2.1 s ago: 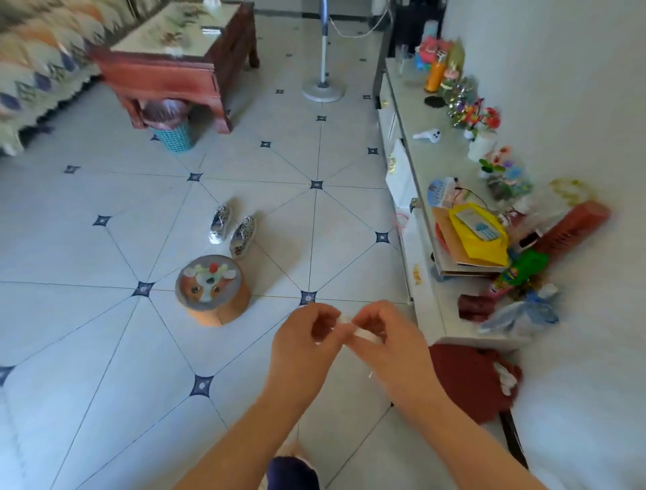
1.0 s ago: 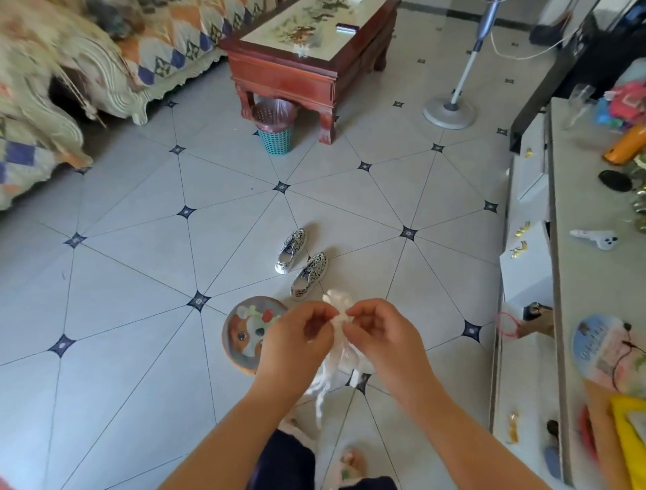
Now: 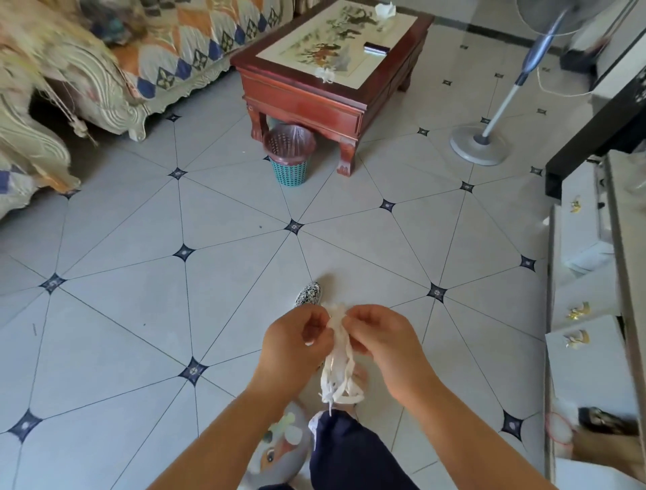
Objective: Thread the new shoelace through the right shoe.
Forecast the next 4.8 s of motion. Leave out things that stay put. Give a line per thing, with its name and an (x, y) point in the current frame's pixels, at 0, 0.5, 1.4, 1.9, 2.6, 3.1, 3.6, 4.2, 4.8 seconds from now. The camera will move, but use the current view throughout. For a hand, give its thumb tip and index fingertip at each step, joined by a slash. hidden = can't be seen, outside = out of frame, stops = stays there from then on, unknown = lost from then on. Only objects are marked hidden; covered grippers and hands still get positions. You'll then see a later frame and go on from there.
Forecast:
white shoelace: (339, 359) (388, 221) (345, 154) (339, 215) (340, 272) (337, 264) stops
white shoelace: hidden hidden hidden hidden hidden hidden (313, 266) (343, 285) (313, 277)
left hand: (327, 331)/(333, 329) (380, 198)/(378, 201) (346, 140)/(349, 140) (341, 209)/(339, 211) (341, 263)/(338, 268) (328, 261)/(330, 259) (318, 259)/(322, 258) (341, 267)/(343, 255) (333, 255)/(330, 260)
right hand: (342, 323)/(341, 328) (383, 199)/(381, 203) (358, 148)/(359, 144) (343, 212)/(346, 209) (347, 267)/(346, 265) (348, 266)/(347, 266) (354, 272)/(353, 263) (342, 261)/(341, 254) (342, 259)/(338, 260)

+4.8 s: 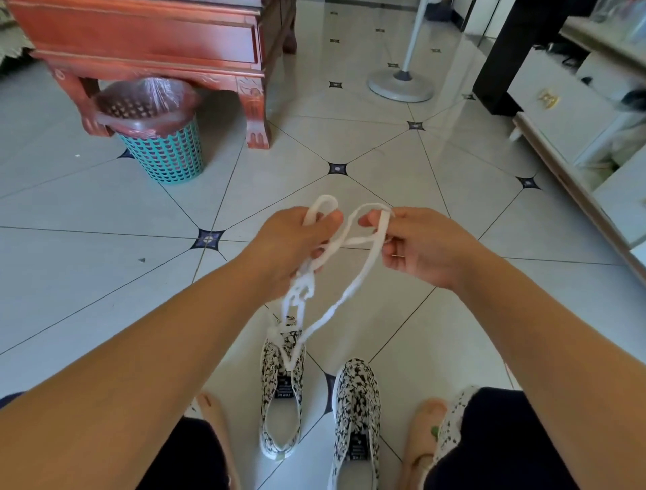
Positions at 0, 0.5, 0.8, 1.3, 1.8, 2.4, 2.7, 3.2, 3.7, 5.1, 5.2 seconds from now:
white shoelace: (363, 242) (369, 259) (364, 232) (417, 325) (418, 244) (432, 218) (411, 332) (367, 276) (362, 339) (405, 344) (406, 343)
white shoelace: (296, 303) (308, 365) (308, 365) (308, 365) (308, 365) (308, 365) (308, 365) (308, 365) (311, 360) (319, 342) (319, 342)
left hand: (339, 214)/(333, 234) (367, 298)/(366, 263) (322, 256)/(334, 259) (318, 264)/(296, 234) (330, 234)/(342, 252) (269, 225)/(287, 236) (423, 323)/(420, 299) (373, 175)/(388, 185) (363, 332)/(360, 338) (383, 287)/(391, 287) (378, 300)/(388, 298)
right hand: (364, 220)/(358, 226) (358, 260)/(345, 264) (380, 242)/(375, 254) (403, 253)/(386, 262) (468, 252)/(455, 266) (531, 205)/(515, 207) (396, 269)/(384, 261) (349, 356)/(335, 353) (351, 303)/(344, 300) (445, 308)/(440, 302) (435, 324)/(428, 317)

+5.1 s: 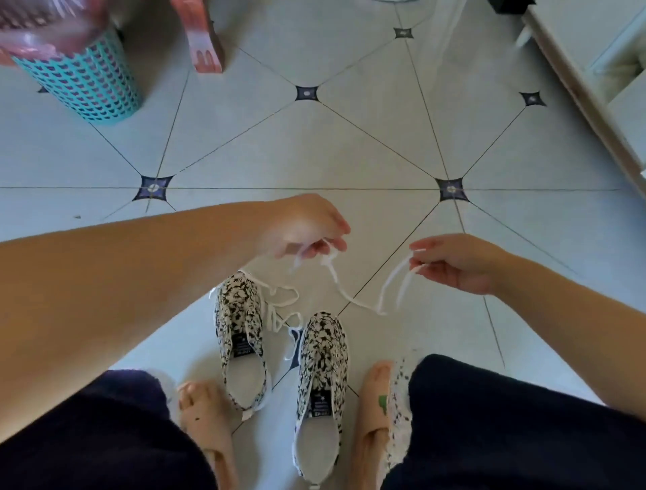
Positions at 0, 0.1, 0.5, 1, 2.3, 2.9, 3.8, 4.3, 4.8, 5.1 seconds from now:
white shoelace: (363, 301) (368, 298) (335, 289) (339, 294) (336, 293) (337, 293) (334, 294) stops
black-and-white floral shoe: (321, 394) (321, 394) (321, 394) (321, 394) (332, 392) (329, 385) (322, 380) (319, 382) stops
left hand: (333, 235)/(345, 234) (331, 250)/(344, 248) (318, 328)/(322, 327) (337, 349)/(334, 346) (327, 353)/(326, 339) (323, 348)/(325, 340) (296, 331)/(301, 318) (296, 336)/(305, 328) (310, 347)/(312, 347) (296, 346)/(303, 350)
right hand: (414, 255)/(408, 248) (404, 273)/(397, 265) (375, 326)/(368, 319) (332, 362)/(341, 358) (339, 353)/(336, 350) (355, 342)/(351, 329) (325, 349)/(323, 352) (317, 349)/(319, 354) (306, 352)/(316, 351) (315, 357)/(315, 343)

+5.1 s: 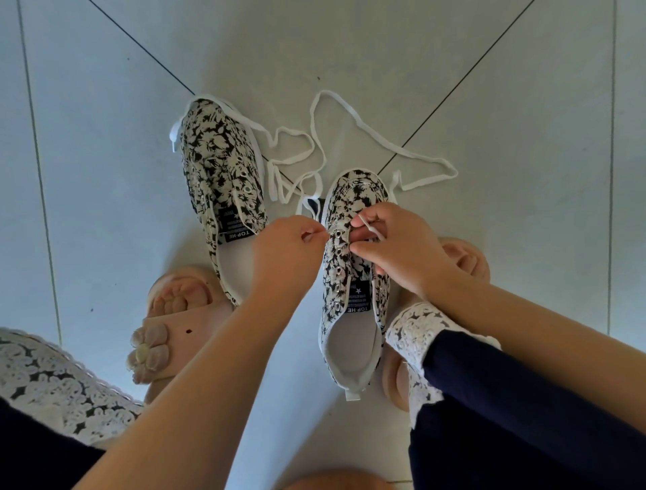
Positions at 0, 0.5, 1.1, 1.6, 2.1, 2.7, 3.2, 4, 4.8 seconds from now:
white shoelace: (373, 134) (374, 134) (374, 135) (373, 133) (376, 128) (374, 128) (367, 117) (340, 211) (346, 212)
left hand: (318, 227)/(329, 231) (319, 223)/(321, 230) (325, 221)/(338, 224) (329, 220)/(331, 213) (351, 199)/(361, 199) (370, 188)/(368, 193) (377, 188)/(382, 195) (318, 82)/(337, 111) (322, 191)/(340, 219)
right hand: (349, 242)/(349, 221) (356, 237)/(351, 220) (354, 229)/(345, 189) (348, 223)/(347, 175) (356, 193)/(353, 172) (362, 193)/(350, 174) (362, 183)/(344, 171) (354, 220)/(346, 232) (392, 224)/(388, 200)

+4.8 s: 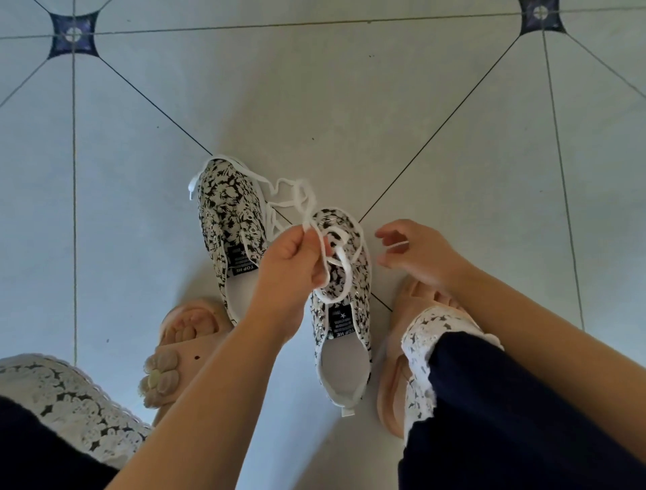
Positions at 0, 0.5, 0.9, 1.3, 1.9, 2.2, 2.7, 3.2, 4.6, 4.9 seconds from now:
white shoelace: (335, 248) (361, 248) (323, 240) (340, 233) (320, 225) (323, 244) (322, 245) (313, 230) hidden hidden
left hand: (314, 231)/(329, 253) (358, 259)/(358, 284) (299, 218)/(301, 239) (328, 218)/(333, 236) (311, 157)/(328, 183) (293, 169)/(318, 184) (340, 254)/(346, 259) (302, 192)/(307, 177) unknown
right hand: (376, 257)/(372, 237) (342, 216)/(343, 225) (339, 220)/(335, 226) (337, 183)/(331, 197) (341, 271)/(320, 237) (349, 222)/(335, 221) (347, 234)/(339, 204) (336, 269)/(328, 278) unknown

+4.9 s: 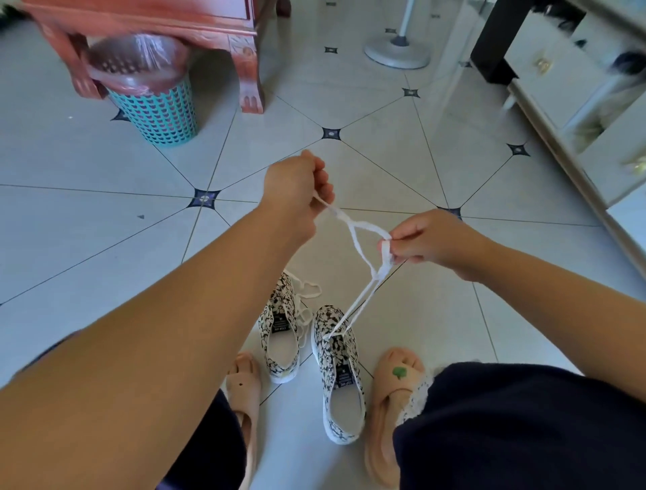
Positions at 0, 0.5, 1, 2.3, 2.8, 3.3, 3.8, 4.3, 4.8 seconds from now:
white shoelace: (376, 258) (325, 322) (322, 324) (366, 291) (345, 297) (348, 315) (338, 335) (333, 348) (336, 345)
left hand: (309, 158)/(324, 167) (316, 191)/(327, 201) (340, 224)/(346, 240) (355, 218)/(374, 221) (358, 216)/(375, 228) (294, 251)/(301, 246) (318, 336)/(322, 353) (328, 353)/(323, 347) (327, 352)/(325, 349)
right hand: (383, 247)/(380, 253) (376, 266)/(372, 264) (375, 325)/(372, 321) (387, 232)/(375, 244) (346, 252)/(346, 257) (385, 328)/(392, 340) (341, 316)/(335, 318) (328, 326)/(329, 330) (343, 344)/(356, 350)

